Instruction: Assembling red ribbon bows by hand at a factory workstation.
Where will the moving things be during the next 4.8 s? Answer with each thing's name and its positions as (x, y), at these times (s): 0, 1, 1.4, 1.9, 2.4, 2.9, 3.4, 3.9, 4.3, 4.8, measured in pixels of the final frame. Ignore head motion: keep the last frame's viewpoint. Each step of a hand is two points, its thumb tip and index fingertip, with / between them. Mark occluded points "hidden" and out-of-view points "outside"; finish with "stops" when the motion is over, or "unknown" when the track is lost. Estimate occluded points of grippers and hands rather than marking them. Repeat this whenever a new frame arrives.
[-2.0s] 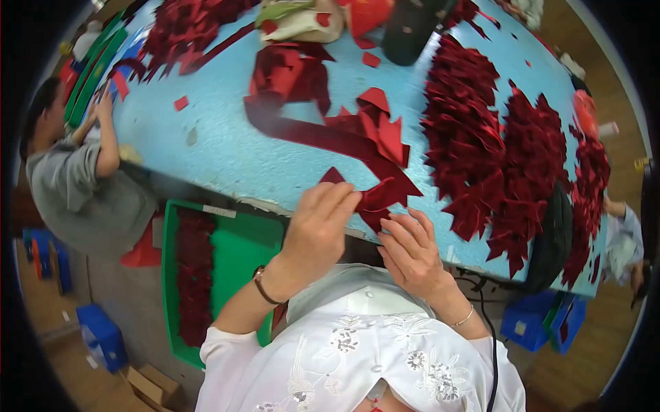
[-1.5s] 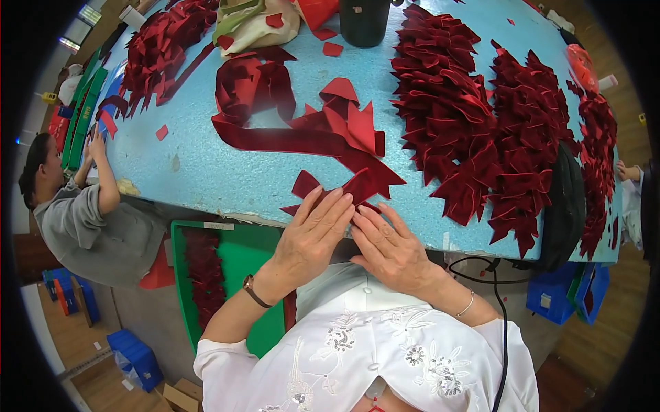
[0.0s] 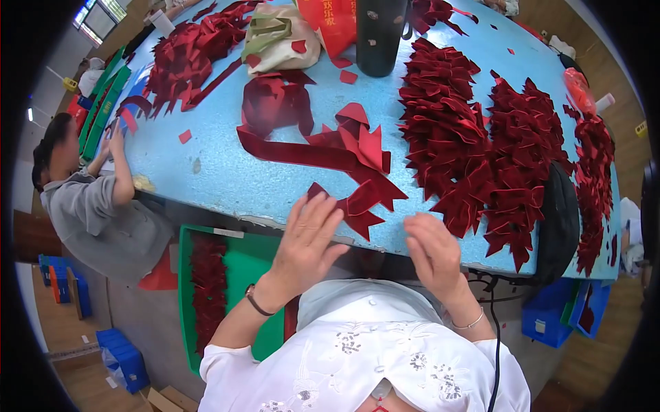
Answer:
left hand: (344, 251)/(344, 213) (356, 248)/(358, 214) (325, 228)/(332, 208) (346, 238)/(356, 208) (354, 260)/(355, 203) (350, 253)/(353, 201) (336, 229)/(343, 208) (361, 251)/(357, 208) (359, 250)/(359, 208) (317, 229)/(319, 211)
right hand: (403, 244)/(404, 231) (365, 226)/(379, 185) (402, 226)/(406, 211) (371, 246)/(368, 230) (370, 258)/(372, 234) (372, 255)/(371, 234) (370, 243)/(370, 228) (370, 249)/(370, 230) (379, 254)/(380, 237) (409, 228)/(408, 220)

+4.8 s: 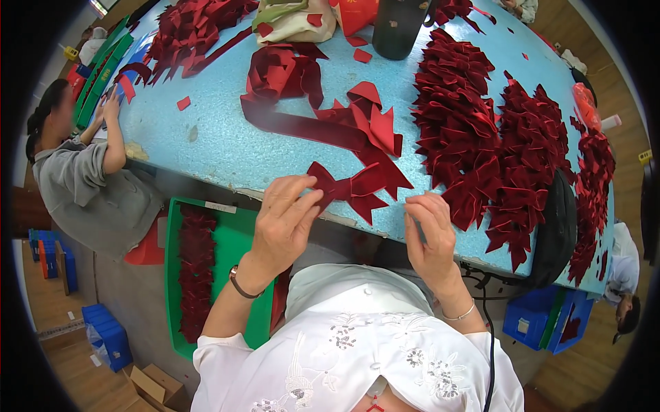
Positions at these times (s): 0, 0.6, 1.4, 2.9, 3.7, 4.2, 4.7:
dark red velvet ribbon bow: (343, 190) (326, 193) (318, 194) (320, 193) (323, 196) (312, 195) (319, 200)
left hand: (315, 209)/(319, 190) (324, 221)/(329, 199) (318, 219)/(324, 198) (309, 218)/(310, 194) (328, 229)/(330, 205) (279, 183)/(274, 173) (295, 177)/(289, 175)
right hand: (410, 215)/(411, 207) (407, 189)/(406, 169) (341, 194)/(334, 179) (362, 196)/(364, 182) (340, 183)/(341, 181) (342, 203)/(337, 192) (332, 224)/(320, 197)

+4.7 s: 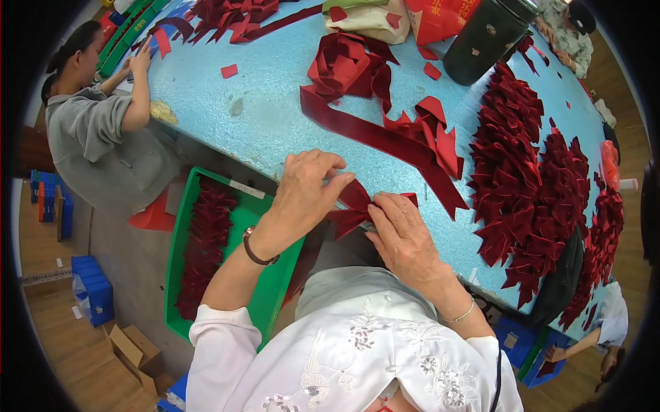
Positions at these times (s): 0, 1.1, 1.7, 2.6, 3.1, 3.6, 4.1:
dark red velvet ribbon bow: (369, 210) (366, 211) (380, 211) (375, 210) (382, 208) (396, 207) (402, 209)
left hand: (349, 181)/(342, 177) (334, 164)/(328, 154) (340, 216)/(341, 211) (348, 240)/(361, 209) (314, 214)/(325, 193) (378, 244)/(389, 214) (367, 230)/(377, 206)
right hand: (375, 236)/(373, 208) (372, 243)/(371, 206) (382, 246)/(396, 207) (363, 255)/(371, 208) (385, 235)/(388, 205) (392, 241)/(403, 206) (401, 245)/(419, 211)

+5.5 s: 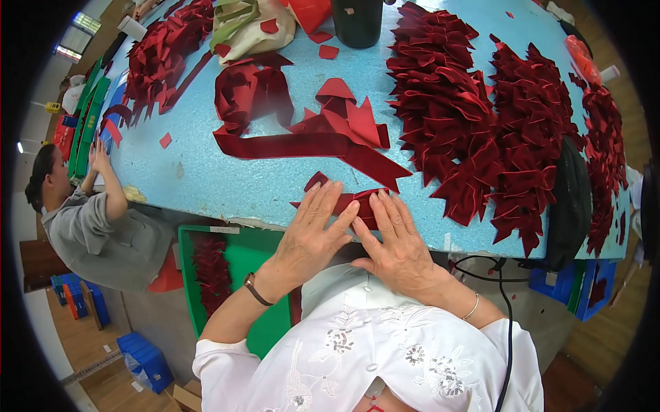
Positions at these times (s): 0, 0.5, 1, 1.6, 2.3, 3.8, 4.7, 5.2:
dark red velvet ribbon bow: (345, 204) (339, 203) (349, 196) (350, 195) (360, 195) (374, 238) (379, 247) (381, 243)
left hand: (343, 237)/(356, 203) (327, 209)/(327, 192) (350, 207)/(351, 200) (347, 210)/(352, 199) (358, 200)/(354, 186) (370, 231)/(366, 220) (377, 235)/(378, 223) (380, 236)/(379, 224)
right hand: (358, 264)/(362, 217) (405, 237)/(409, 223) (372, 185)/(369, 177) (372, 180)/(371, 172) (385, 182)/(383, 170) (395, 223)/(393, 219) (395, 230)/(406, 232) (392, 235)/(402, 232)

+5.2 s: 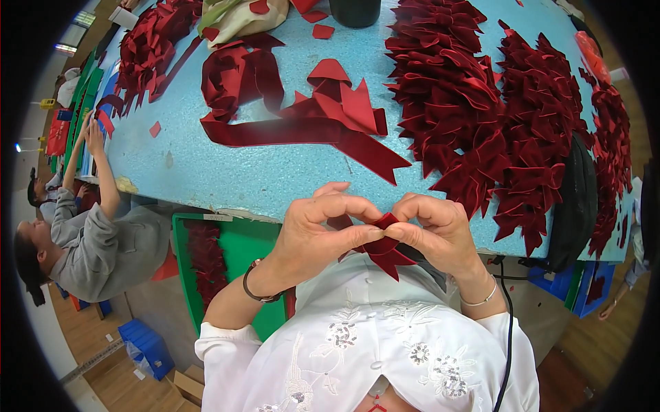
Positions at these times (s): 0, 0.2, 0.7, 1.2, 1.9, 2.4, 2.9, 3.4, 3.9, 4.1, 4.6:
dark red velvet ribbon bow: (375, 240) (376, 239) (375, 245) (374, 253) (373, 254) (377, 260) (377, 254) (413, 224) (411, 218) stops
left hand: (375, 233)/(375, 220) (373, 231)/(371, 222) (372, 232)/(371, 225) (376, 230)/(375, 202) (379, 247)/(380, 239) (381, 253)/(374, 245) (379, 238)/(381, 236) (416, 211)/(416, 208) (418, 205)/(425, 195) (419, 201)/(425, 193) (420, 198)/(421, 192)
right hand: (388, 233)/(399, 229) (386, 234)/(399, 228) (386, 243)/(399, 232) (389, 225)/(395, 225) (386, 220)/(389, 225) (389, 219)/(392, 225) (387, 210)/(385, 216) (428, 188)/(421, 195) (425, 178)/(421, 180) (431, 180)/(426, 179) (435, 179)/(430, 179)

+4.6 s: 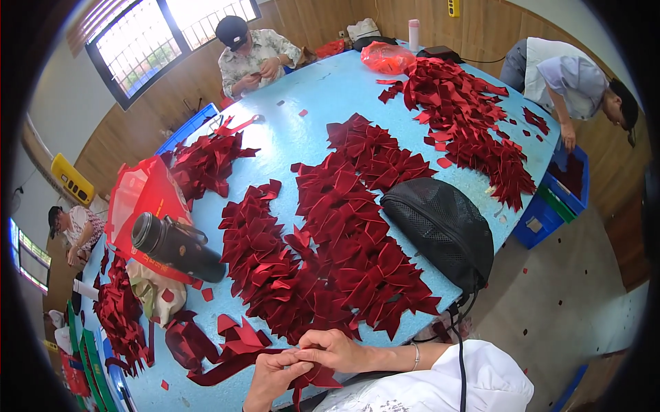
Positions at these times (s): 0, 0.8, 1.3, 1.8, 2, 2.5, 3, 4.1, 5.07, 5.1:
dark red velvet ribbon bow: (311, 375) (309, 380) (301, 393) (300, 392) (300, 392) (304, 391) (303, 394) (291, 390) (289, 379) (288, 380)
left hand: (309, 363)/(310, 358) (307, 372)/(308, 368) (297, 384)/(299, 379) (294, 382)/(296, 376) (296, 385)/(297, 377) (302, 383)/(302, 375) (300, 386)/(301, 385) (286, 386)/(289, 389) (289, 391)/(289, 370) (288, 390)/(288, 369)
right hand: (299, 354)/(304, 351) (295, 357)/(302, 358) (284, 370)/(289, 369) (280, 373)/(285, 371) (281, 375)/(287, 370) (284, 372)/(288, 369) (281, 370)/(287, 374) (279, 370)/(284, 374) (292, 361)/(288, 352) (292, 362)/(287, 351)

